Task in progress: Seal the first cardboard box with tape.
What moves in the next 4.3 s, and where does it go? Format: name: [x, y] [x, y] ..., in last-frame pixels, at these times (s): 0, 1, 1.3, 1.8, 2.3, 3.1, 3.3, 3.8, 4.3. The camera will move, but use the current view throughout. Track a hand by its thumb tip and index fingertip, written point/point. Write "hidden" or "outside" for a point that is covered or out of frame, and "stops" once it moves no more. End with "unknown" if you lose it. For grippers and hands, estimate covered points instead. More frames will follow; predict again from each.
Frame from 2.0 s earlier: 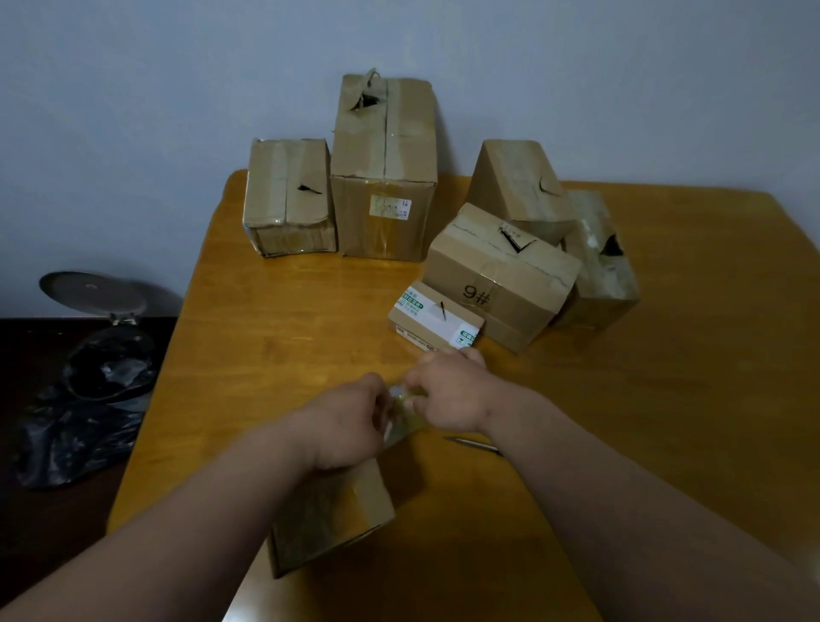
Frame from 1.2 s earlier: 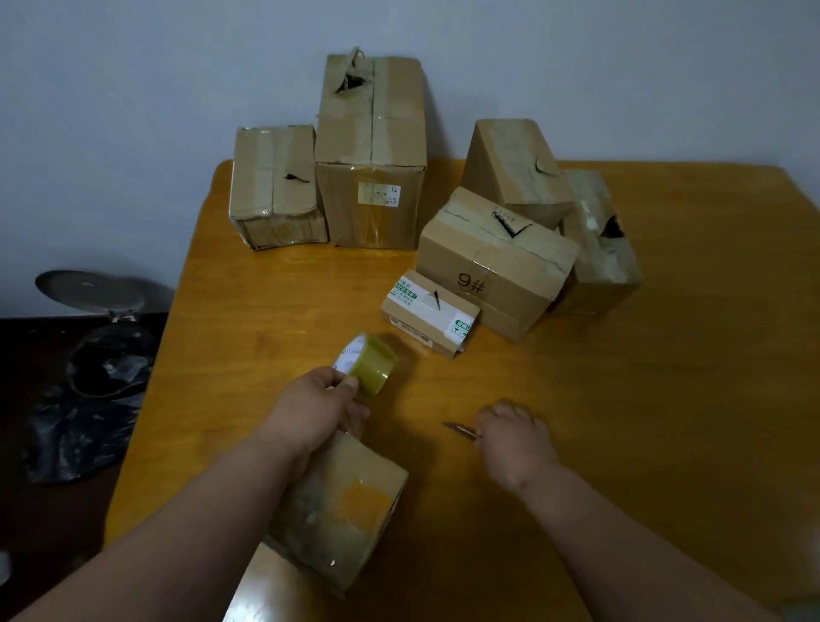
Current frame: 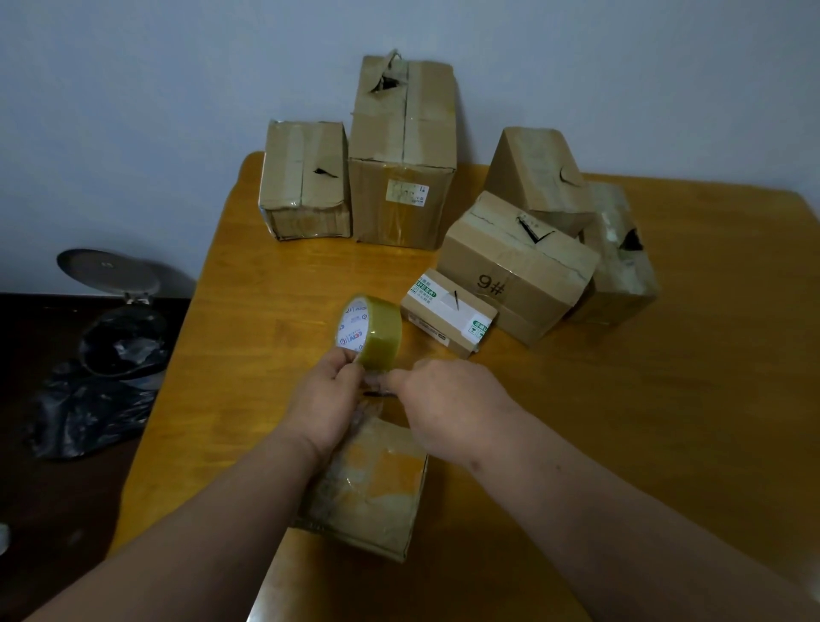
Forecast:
small cardboard box with shipping label: [365, 487] [365, 487] [359, 494] [361, 492] [358, 492] [359, 496] [359, 492] [375, 434] [386, 472]
roll of clear yellowish packing tape: [369, 332] [350, 341] [333, 346] [314, 371] [266, 434] [256, 427] stops
silver utility knife: [397, 389] [444, 396] [474, 404] stops
left hand: [361, 366]/[374, 362] [360, 372]/[362, 363] [342, 373]/[347, 364] [300, 399]/[310, 392] [246, 478]/[247, 466] [353, 422]/[365, 399] [350, 418]/[345, 431] [347, 426]/[360, 372] [378, 466]/[381, 450]
right hand: [412, 391]/[380, 378] [435, 385]/[430, 366] [350, 428]/[353, 414] [347, 417]/[360, 398] [338, 429]/[351, 421] [339, 424]/[355, 425] [356, 414]/[380, 450] [420, 423]/[405, 411] [404, 454]/[414, 428]

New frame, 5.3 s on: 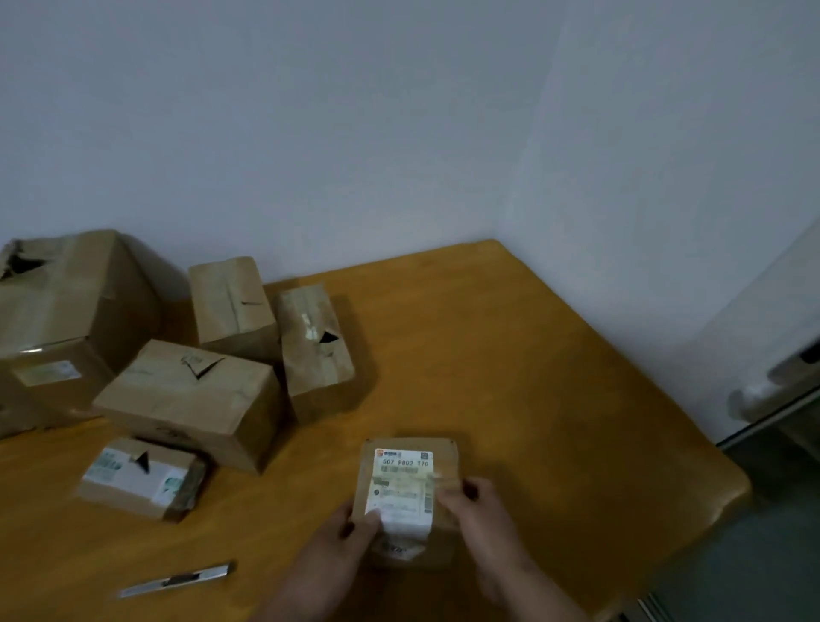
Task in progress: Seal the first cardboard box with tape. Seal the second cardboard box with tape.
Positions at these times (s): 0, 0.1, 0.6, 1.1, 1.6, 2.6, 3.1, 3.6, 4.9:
small cardboard box with shipping label: [407, 500] [419, 461] [475, 314] [489, 249] stops
cardboard box marked 9#: [192, 403] [192, 403] [192, 403] [192, 403] [192, 403] [192, 403] [175, 401] outside outside
left hand: [375, 498]/[367, 487] [391, 456]/[384, 449] [470, 306]/[457, 306] [495, 262]/[483, 241] [457, 299]/[429, 288] [105, 520]/[100, 507] [39, 498]/[42, 474] outside outside
right hand: [434, 484]/[451, 478] [448, 443]/[453, 439] [502, 298]/[512, 297] [512, 241]/[517, 237] [463, 306]/[462, 303] [195, 431]/[200, 388] [192, 429]/[217, 348] outside/[61, 419] outside

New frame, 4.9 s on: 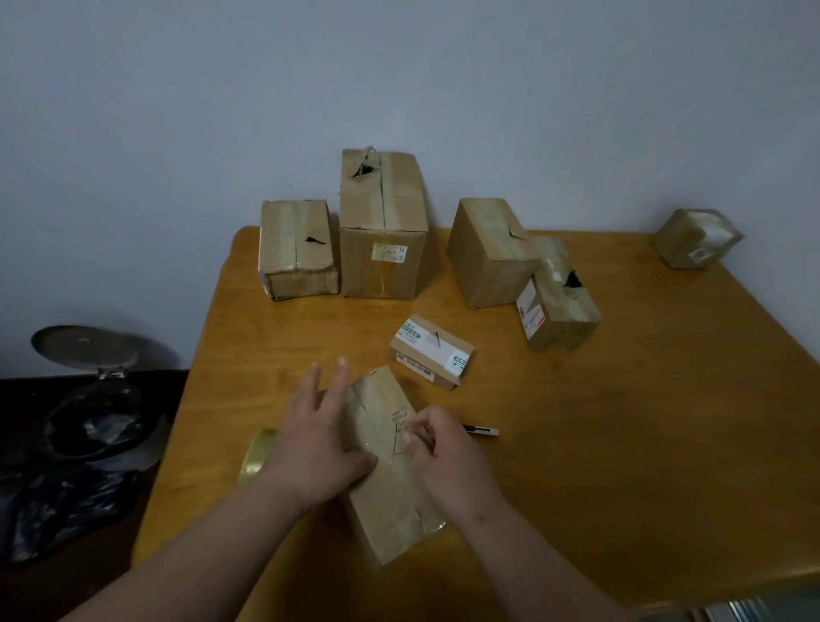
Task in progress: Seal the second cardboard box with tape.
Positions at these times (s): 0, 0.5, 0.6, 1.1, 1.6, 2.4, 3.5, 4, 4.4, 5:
roll of clear yellowish packing tape: [260, 458] [260, 458] [260, 458] [260, 458] [260, 458] [260, 458] [275, 402] [454, 403] [507, 483] [524, 434]
cardboard box marked 9#: [391, 464] [394, 466] [393, 466] [387, 463] [396, 464] [374, 443] stops
left hand: [377, 455]/[339, 349] [406, 437]/[375, 368] [403, 441]/[375, 369] [399, 470]/[387, 365] [401, 483]/[350, 398] [221, 510]/[224, 486] [229, 407]/[231, 397] [354, 371]/[348, 390] [367, 364]/[376, 380] [357, 417]/[359, 433]
right hand: [403, 428]/[405, 429] [413, 420]/[406, 414] [413, 421]/[404, 413] [400, 394]/[403, 402] [418, 408]/[419, 399] [330, 391]/[318, 360] [239, 382]/[263, 391] [423, 384]/[448, 382] [518, 440]/[532, 467] [489, 383]/[518, 410]

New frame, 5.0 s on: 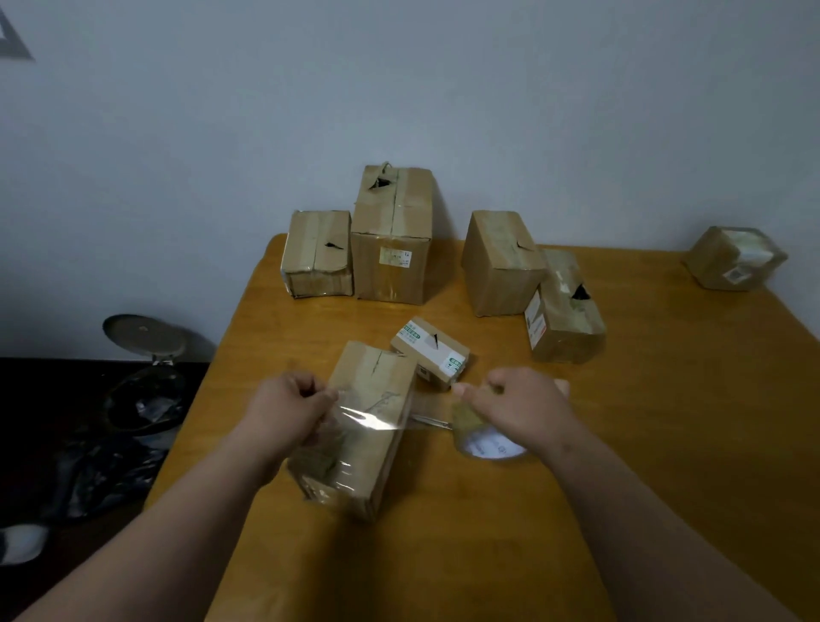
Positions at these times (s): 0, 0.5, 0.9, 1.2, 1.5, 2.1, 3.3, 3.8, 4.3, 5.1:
roll of clear yellowish packing tape: [489, 426] [460, 370] [446, 364] [451, 360] [448, 356] [446, 361] [450, 381] [418, 405] [379, 420] [368, 413]
cardboard box marked 9#: [355, 428] [355, 428] [355, 428] [355, 428] [355, 428] [367, 416] [338, 371] [331, 352] [329, 351] [354, 324]
left hand: [332, 393]/[331, 407] [325, 407]/[328, 417] [350, 403]/[333, 421] [353, 400]/[336, 420] [348, 402]/[337, 415] [372, 413]/[380, 368] [377, 411]/[375, 351] [324, 379]/[360, 329] [332, 380]/[331, 386] [370, 371]/[369, 369]
right hand: [457, 372]/[484, 401] [430, 349]/[454, 347] [414, 348]/[447, 346] [415, 343]/[455, 340] [419, 335]/[444, 330] [413, 345]/[437, 331] [412, 350]/[442, 356] [403, 381]/[409, 396] [381, 407]/[372, 411] [439, 430]/[439, 411]

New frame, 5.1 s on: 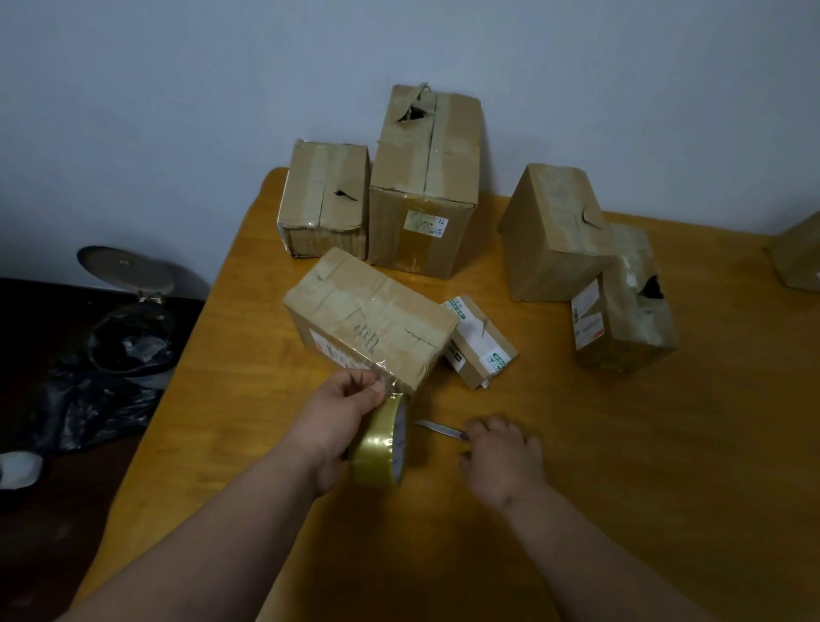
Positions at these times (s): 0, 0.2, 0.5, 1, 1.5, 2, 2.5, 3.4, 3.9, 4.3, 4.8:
roll of clear yellowish packing tape: [381, 440] [385, 438] [385, 439] [398, 462] [388, 467] [397, 471] [387, 472] [361, 512] [334, 455] [335, 432] [337, 455]
silver utility knife: [451, 432] [465, 438] [428, 314] [396, 344] [421, 355] [414, 403] [465, 415] [409, 327] [412, 330] [412, 327] [493, 390]
cardboard box marked 9#: [369, 322] [369, 322] [369, 322] [369, 319] [386, 330] [386, 330] [386, 330] [392, 331] stops
left hand: [386, 385]/[385, 382] [390, 384]/[388, 385] [399, 389]/[395, 380] [417, 399]/[411, 390] [403, 427]/[391, 373] [410, 430]/[404, 381] [403, 429]/[392, 370] [388, 450]/[395, 460] [377, 396]/[384, 411] [371, 373]/[378, 388] [365, 392]/[374, 396]
right hand: [461, 448]/[461, 421] [476, 444]/[471, 440] [414, 342]/[424, 317] [385, 361]/[399, 311] [440, 354]/[438, 366] [428, 388]/[425, 390] [483, 410]/[471, 394] [385, 378]/[418, 334] [402, 379]/[422, 335] [411, 379]/[424, 336] [491, 416]/[491, 406]

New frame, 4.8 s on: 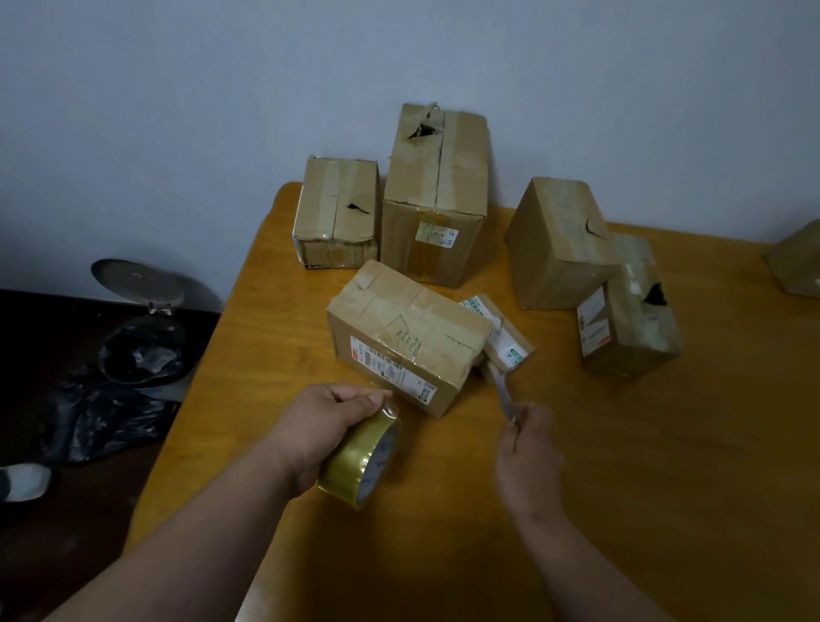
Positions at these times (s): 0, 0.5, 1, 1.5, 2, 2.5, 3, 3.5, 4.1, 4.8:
roll of clear yellowish packing tape: [359, 457] [388, 481] [400, 469] [408, 463] [355, 406] [449, 377] [468, 327] [479, 336] [471, 335] [428, 371]
silver utility knife: [505, 395] [478, 434] [493, 455] stops
cardboard box marked 9#: [409, 337] [409, 337] [409, 337] [409, 337] [409, 337] [409, 337] [409, 337] [409, 337] [401, 344] [346, 363]
left hand: [384, 396]/[393, 399] [404, 417]/[417, 417] [384, 402]/[390, 395] [369, 415]/[373, 413] [323, 346]/[322, 353] [298, 259]/[300, 256] [335, 271]/[336, 275] [330, 281]/[326, 262] [361, 315]/[342, 271] [329, 340]/[314, 293]
right hand: [504, 419]/[504, 410] [488, 430]/[485, 420] [396, 454]/[386, 455] [400, 444]/[405, 455] [353, 420]/[350, 414] [412, 336]/[440, 356] [447, 288]/[461, 308] [451, 301]/[463, 312] [474, 294]/[482, 351] [428, 335]/[449, 367]

